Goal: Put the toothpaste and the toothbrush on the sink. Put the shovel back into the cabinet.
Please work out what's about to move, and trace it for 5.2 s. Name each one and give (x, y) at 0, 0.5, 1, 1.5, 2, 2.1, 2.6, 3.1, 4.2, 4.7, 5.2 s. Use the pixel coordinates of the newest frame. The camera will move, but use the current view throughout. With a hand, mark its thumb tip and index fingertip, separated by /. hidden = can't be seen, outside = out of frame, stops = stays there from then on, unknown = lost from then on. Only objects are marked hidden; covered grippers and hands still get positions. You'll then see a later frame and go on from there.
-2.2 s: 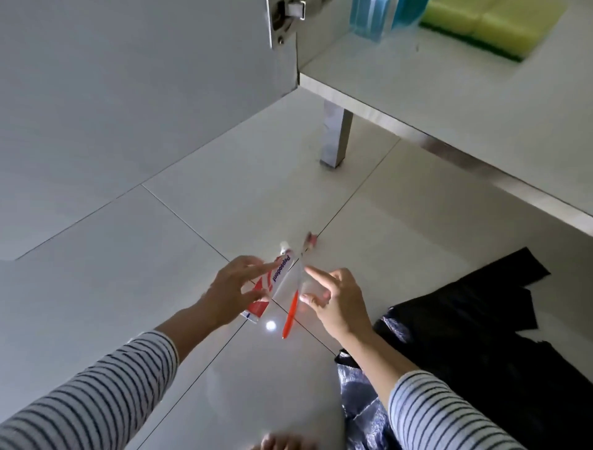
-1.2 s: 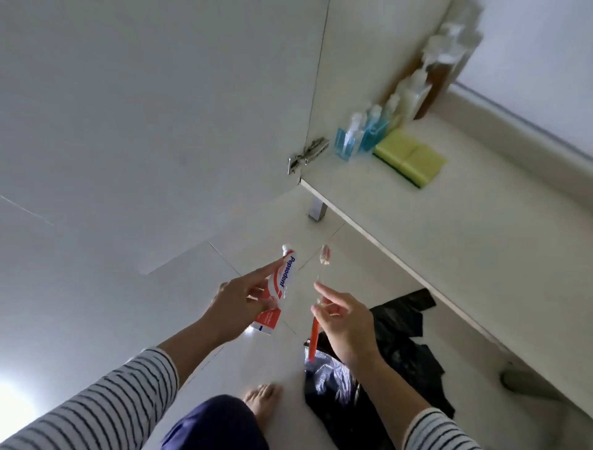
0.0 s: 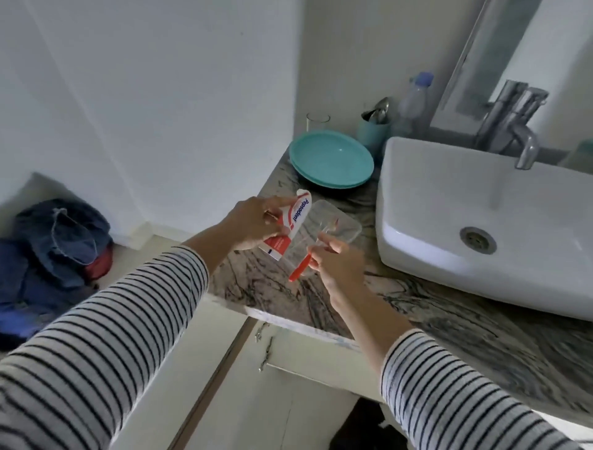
red and white toothpaste tube: (288, 225) (297, 248) (310, 263) hidden hidden hidden hidden hidden hidden hidden hidden
red-handled toothbrush: (312, 252) (323, 256) (334, 266) hidden hidden hidden hidden hidden hidden hidden hidden
pointed hand shovel with short wooden handle: hidden hidden outside outside outside outside outside outside outside outside (425, 377)
small hoe with long wooden handle: hidden outside outside outside outside outside outside outside outside outside (455, 404)
left hand: (286, 228)/(297, 195) (301, 250)/(305, 222) (314, 269)/(299, 247) outside outside outside/(366, 440) outside outside outside outside (427, 402)/(434, 371)
right hand: (310, 247)/(318, 235) (322, 248)/(321, 235) (344, 304)/(347, 272) outside outside outside outside outside outside outside (454, 408)/(457, 389)

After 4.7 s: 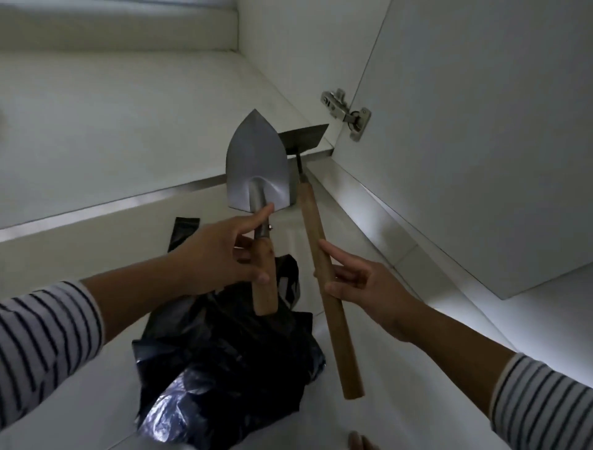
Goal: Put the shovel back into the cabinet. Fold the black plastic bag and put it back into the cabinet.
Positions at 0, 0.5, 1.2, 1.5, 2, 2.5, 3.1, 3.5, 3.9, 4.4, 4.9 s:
pointed hand shovel with short wooden handle: (259, 212) (202, 88) (238, 81) (241, 80) (241, 86) stops
small hoe with long wooden handle: (322, 260) (267, 99) (269, 84) (263, 81) stops
black plastic bag: (227, 348) (227, 348) (227, 348) (227, 348) (227, 348) (227, 348) (240, 335) (208, 327) (192, 297) (176, 234) (177, 246)
left hand: (271, 280)/(278, 198) (229, 131)/(218, 83) (256, 94)/(240, 74) (257, 87)/(240, 67) (212, 115)/(197, 97) (176, 358)/(180, 303) (207, 372)/(208, 335) (134, 306)/(106, 261) (51, 248)/(95, 241) outside outside
right hand: (327, 290)/(319, 243) (272, 117)/(264, 94) (273, 82)/(268, 79) (279, 78)/(275, 66) (266, 100)/(274, 80) (245, 308)/(232, 270) (241, 386)/(214, 326) (247, 352)/(215, 316) (229, 291)/(204, 265) (240, 180)/(212, 154) (236, 154)/(212, 151)

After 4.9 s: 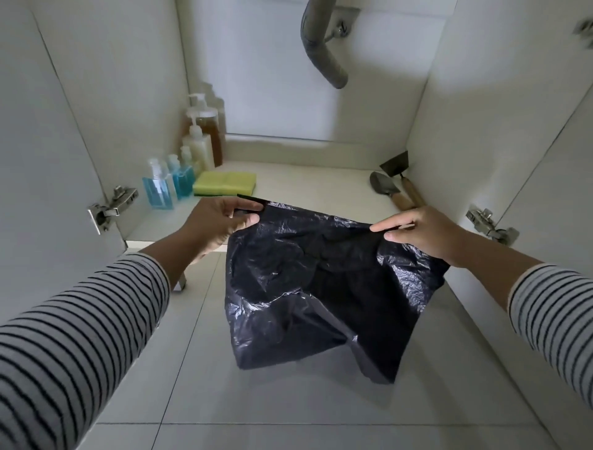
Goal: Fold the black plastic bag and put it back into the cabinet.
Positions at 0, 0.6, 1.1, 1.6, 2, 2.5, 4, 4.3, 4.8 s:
black plastic bag: (324, 283) (333, 228) (331, 231) (302, 365) (300, 444) (296, 431) outside outside (297, 428)
left hand: (258, 219)/(262, 205) (269, 148)/(271, 125) (236, 176)/(237, 151) (208, 428)/(219, 382) outside (237, 388)/(232, 372) outside outside outside
right hand: (384, 233)/(370, 227) (410, 154)/(395, 148) (414, 173)/(396, 158) (365, 426)/(344, 380) outside (363, 385)/(364, 369) outside outside outside

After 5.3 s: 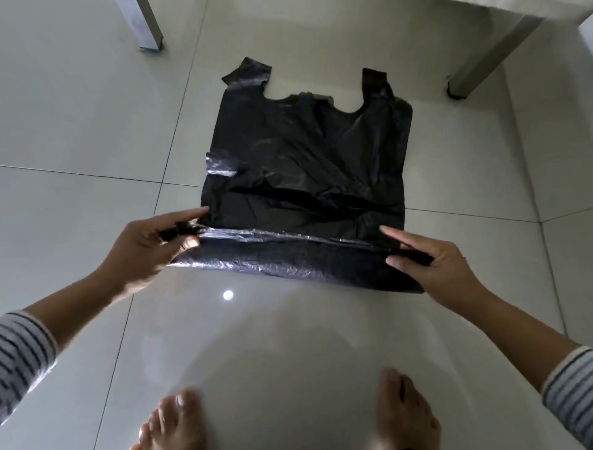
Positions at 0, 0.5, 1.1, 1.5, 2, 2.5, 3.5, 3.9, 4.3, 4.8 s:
black plastic bag: (306, 190) (307, 177) (304, 180) (304, 178) (305, 164) (304, 152) (303, 147) (304, 159) (307, 170) (296, 170)
left hand: (174, 225)/(183, 195) (222, 206)/(225, 163) (235, 271)/(251, 227) (228, 265)/(241, 222) (221, 214)/(235, 191) (218, 159)/(213, 126) (226, 202)/(245, 164) (215, 184)/(229, 151) (209, 147)/(199, 109) (218, 170)/(230, 147)
right hand: (388, 261)/(382, 228) (382, 213)/(382, 186) (356, 268)/(344, 231) (362, 269)/(351, 230) (375, 239)/(358, 215) (383, 167)/(378, 131) (363, 199)/(355, 168) (381, 194)/(375, 151) (389, 151)/(400, 110) (360, 162)/(360, 134)

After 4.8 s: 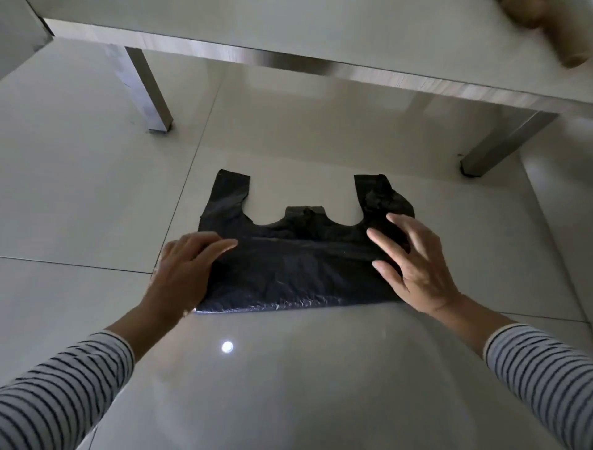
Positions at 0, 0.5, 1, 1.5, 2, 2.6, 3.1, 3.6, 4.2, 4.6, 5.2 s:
black plastic bag: (301, 260) (304, 256) (306, 248) (305, 284) (301, 292) (300, 278) (302, 273) (303, 274) (295, 264) (293, 251) outside
left hand: (216, 261)/(230, 237) (228, 320)/(236, 262) (202, 283)/(226, 258) (198, 249)/(214, 237) (255, 318)/(256, 264) (232, 310)/(244, 261) (211, 294)/(220, 259) (197, 266)/(198, 240) (203, 243)/(215, 240) (213, 265)/(197, 236) outside
right hand: (373, 256)/(373, 226) (375, 303)/(366, 256) (390, 277)/(375, 250) (400, 240)/(394, 199) (357, 278)/(356, 241) (367, 297)/(359, 255) (383, 288)/(390, 251) (401, 268)/(404, 235) (370, 296)/(372, 247) (377, 278)/(390, 244) outside

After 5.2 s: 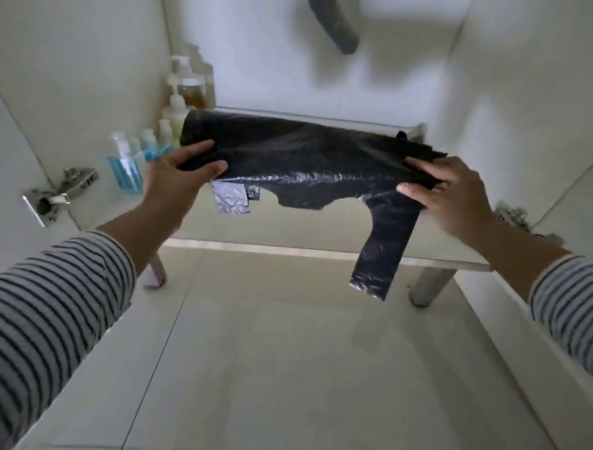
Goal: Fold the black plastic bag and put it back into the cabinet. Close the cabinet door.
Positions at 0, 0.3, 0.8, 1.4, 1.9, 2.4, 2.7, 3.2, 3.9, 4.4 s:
black plastic bag: (310, 162) (328, 104) (311, 203) (310, 202) (253, 197) stops
light wood cabinet door: (26, 199) (26, 199) (26, 199) (26, 199) (26, 199) (26, 199) (26, 199) hidden hidden outside
left hand: (227, 165)/(214, 140) (263, 109)/(250, 95) (254, 202)/(245, 189) (257, 206)/(238, 183) (207, 211)/(183, 192) outside unknown
right hand: (397, 187)/(406, 156) (398, 126)/(409, 99) (365, 213)/(372, 202) (365, 208)/(375, 191) (336, 226)/(334, 200) (57, 148)/(61, 93) unknown

